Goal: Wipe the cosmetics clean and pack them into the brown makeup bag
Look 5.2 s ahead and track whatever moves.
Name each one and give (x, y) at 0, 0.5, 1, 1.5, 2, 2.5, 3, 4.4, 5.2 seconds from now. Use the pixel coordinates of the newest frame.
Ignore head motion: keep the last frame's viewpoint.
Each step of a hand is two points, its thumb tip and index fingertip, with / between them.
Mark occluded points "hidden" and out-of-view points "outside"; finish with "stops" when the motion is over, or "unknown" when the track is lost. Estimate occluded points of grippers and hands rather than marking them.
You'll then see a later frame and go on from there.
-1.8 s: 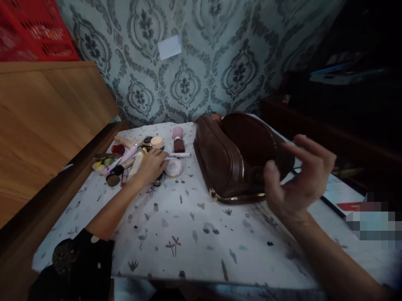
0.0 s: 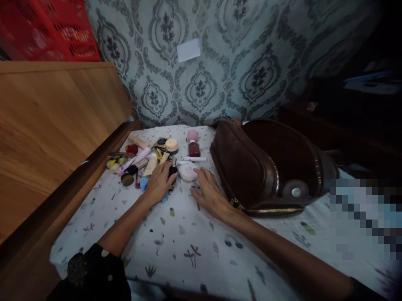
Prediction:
pink bottle: (192, 136) (192, 136) (192, 136) (192, 135) (192, 132) (187, 179) (185, 191) (188, 194) (184, 192)
blue cloth: (146, 185) (146, 185) (146, 185) (146, 185) (146, 185) (146, 185) (151, 187) (174, 190) (164, 183)
left hand: (176, 173)/(175, 164) (174, 174)/(176, 166) (177, 163)/(178, 162) (201, 133)/(195, 130) (194, 138)/(192, 129) (181, 189)/(178, 162) (161, 186)/(157, 189) (177, 194)/(173, 198) (174, 180)/(169, 188)
right hand: (193, 189)/(191, 170) (194, 181)/(191, 168) (194, 180)/(192, 168) (195, 180)/(194, 168) (194, 178)/(194, 168) (183, 187)/(188, 173) (184, 201)/(184, 185) (182, 205)/(182, 185) (183, 204)/(182, 180)

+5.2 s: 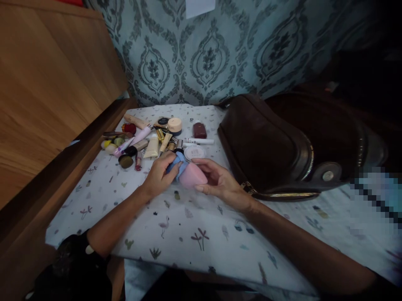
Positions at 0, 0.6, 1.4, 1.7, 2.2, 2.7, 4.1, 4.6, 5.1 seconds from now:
pink bottle: (192, 175) (195, 177) (200, 164) (203, 163) (205, 160) (197, 174) (201, 166) (205, 172) (203, 164)
blue cloth: (178, 163) (182, 166) (181, 159) (189, 169) (195, 174) (184, 166) (188, 174) (189, 174) (165, 177)
left hand: (181, 161)/(175, 171) (187, 165)/(182, 172) (185, 165)/(185, 167) (184, 174)/(191, 173) (187, 177)/(195, 176) (183, 164)/(188, 168) (198, 179)/(195, 158) (189, 181)/(192, 165) (176, 176)/(170, 169)
right hand: (194, 187)/(190, 162) (195, 191)/(192, 166) (200, 173)/(203, 159) (208, 163)/(203, 159) (213, 159)/(205, 158) (196, 185)/(192, 163) (201, 173)/(201, 165) (209, 161)/(202, 175) (211, 160)/(202, 154)

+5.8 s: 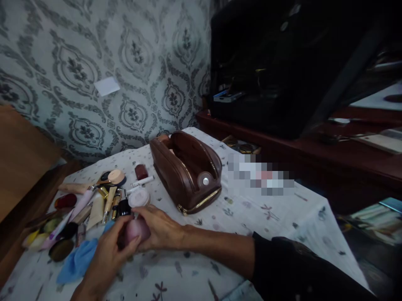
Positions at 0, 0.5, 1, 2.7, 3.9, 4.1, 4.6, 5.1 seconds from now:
pink bottle: (136, 231) (138, 221) (175, 164) (177, 163) hidden hidden (181, 162) (181, 162)
left hand: (138, 233)/(135, 220) (137, 222)/(127, 203) unknown
right hand: (133, 255)/(128, 211) (132, 239)/(130, 209) (159, 184)/(167, 152) (172, 161)/(176, 157) (169, 150)/(171, 152) (163, 149)/(165, 158) (146, 202)/(145, 204) (137, 204)/(138, 189)

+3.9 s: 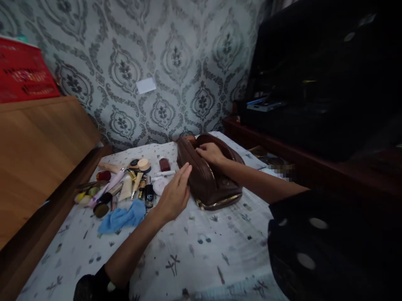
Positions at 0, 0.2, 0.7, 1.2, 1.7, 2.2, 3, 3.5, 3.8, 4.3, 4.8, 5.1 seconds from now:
dark red bottle with white cap: (165, 164) (165, 164) (165, 163) (161, 168) (155, 175) (160, 201) (167, 200) (165, 204) (166, 201) (162, 201) (166, 196) (161, 196)
blue cloth: (122, 218) (122, 218) (122, 218) (122, 218) (122, 218) (124, 217) (154, 205) (159, 189) (159, 192) (153, 209) (162, 200) (151, 210)
left hand: (185, 185)/(192, 166) (167, 177)/(170, 167) (169, 163)/(159, 163) unknown
right hand: (196, 149)/(196, 152) (195, 148)/(195, 155) (169, 190)/(169, 192) (161, 190)/(162, 178) (165, 177)/(164, 172) (161, 190)/(161, 189) (166, 187)/(163, 186) (166, 189)/(164, 185) (166, 187)/(166, 185) (164, 188)/(163, 186) (164, 188)/(166, 187) (163, 188)/(163, 183)

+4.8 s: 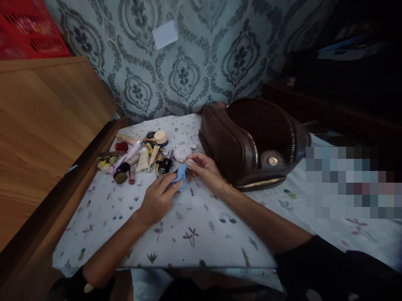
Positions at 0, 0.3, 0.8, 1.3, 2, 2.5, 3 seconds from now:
dark red bottle with white cap: (187, 171) (181, 171) (189, 170) (185, 170) (178, 182) (179, 190) (182, 178)
blue cloth: (181, 175) (168, 183) (182, 170) (182, 177) (164, 177) (159, 196) (153, 177)
left hand: (172, 187)/(185, 182) (160, 188)/(170, 184) (173, 180)/(184, 170) (176, 188)/(187, 184) (166, 191)/(171, 179) (173, 199)/(166, 191) (156, 188)/(158, 185)
right hand: (185, 162)/(187, 161) (184, 162)/(183, 157) (185, 160)/(191, 166) (184, 160)/(194, 167) (179, 171)/(180, 166) (178, 180)/(174, 170) (181, 171)/(179, 163)

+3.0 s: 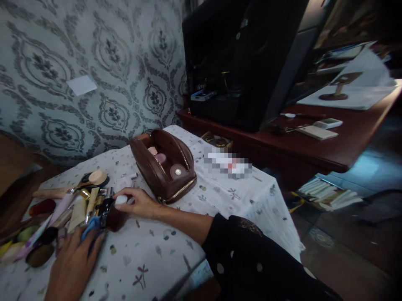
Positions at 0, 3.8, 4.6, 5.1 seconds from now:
brown leather makeup bag: (163, 165) (169, 170) stops
dark red bottle with white cap: (116, 216) (159, 141) (155, 141) (161, 142)
left hand: (95, 241)/(101, 235) (166, 143)/(163, 142) (161, 147)/(159, 144) (159, 155)/(157, 152)
right hand: (111, 209)/(112, 200) (165, 140)/(161, 138) (163, 137)/(156, 133) (165, 140)/(160, 137)

